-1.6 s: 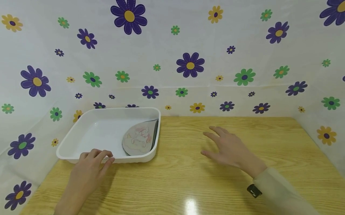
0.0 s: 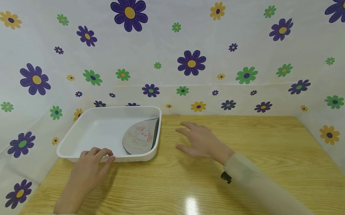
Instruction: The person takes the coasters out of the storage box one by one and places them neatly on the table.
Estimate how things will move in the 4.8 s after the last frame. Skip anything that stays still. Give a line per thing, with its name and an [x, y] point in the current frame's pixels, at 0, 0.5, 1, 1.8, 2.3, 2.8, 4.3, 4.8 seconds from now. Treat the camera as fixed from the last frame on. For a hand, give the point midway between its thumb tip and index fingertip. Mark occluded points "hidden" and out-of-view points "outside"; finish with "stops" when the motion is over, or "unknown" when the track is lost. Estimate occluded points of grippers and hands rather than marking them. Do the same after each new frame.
right hand: [171, 136] [162, 134] [152, 133] [143, 141] [145, 144] [139, 139] [144, 124] [153, 119]

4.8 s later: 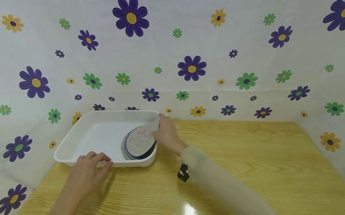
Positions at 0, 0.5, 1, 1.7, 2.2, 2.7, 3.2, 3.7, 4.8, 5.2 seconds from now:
pale pink unicorn coaster: [142, 139] [143, 138] [143, 136] [145, 134] [147, 131] [150, 132] [150, 136] [149, 136] [156, 130] [159, 129]
right hand: [153, 123] [153, 124] [153, 123] [155, 123] [158, 123] [161, 124] [157, 124] [155, 125] [167, 123] [172, 124]

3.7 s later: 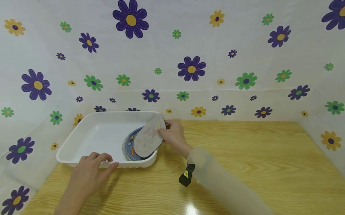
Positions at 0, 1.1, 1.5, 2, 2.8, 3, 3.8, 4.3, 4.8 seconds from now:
pale pink unicorn coaster: [150, 136] [156, 130] [159, 130] [166, 132] [172, 133] [175, 133] [183, 132] [190, 132] [197, 132]
right hand: [155, 125] [168, 124] [172, 124] [179, 127] [186, 129] [188, 129] [196, 128] [202, 130] [209, 130]

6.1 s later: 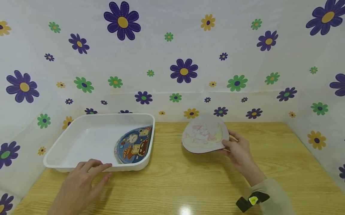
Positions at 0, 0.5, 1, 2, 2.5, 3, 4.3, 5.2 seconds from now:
pale pink unicorn coaster: [205, 134] [213, 134] [217, 134] [232, 134] [244, 133] [249, 134] [259, 134] [261, 137]
right hand: [216, 133] [223, 133] [227, 134] [241, 135] [251, 136] [257, 138] [265, 135] [269, 134]

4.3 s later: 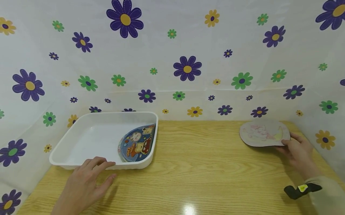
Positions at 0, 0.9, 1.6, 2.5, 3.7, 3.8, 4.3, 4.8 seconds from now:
right hand: [271, 134] [275, 133] [276, 137] [277, 139] [267, 137] [264, 136] [253, 137] [246, 138]

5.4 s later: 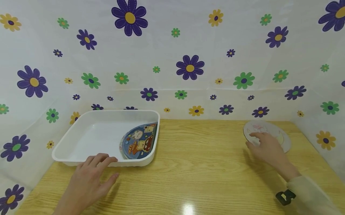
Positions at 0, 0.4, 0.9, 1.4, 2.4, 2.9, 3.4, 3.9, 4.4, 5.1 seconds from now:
right hand: [237, 137] [234, 138] [232, 136] [225, 134] [224, 136] [223, 137] [216, 138] [211, 138] [204, 138] [196, 140]

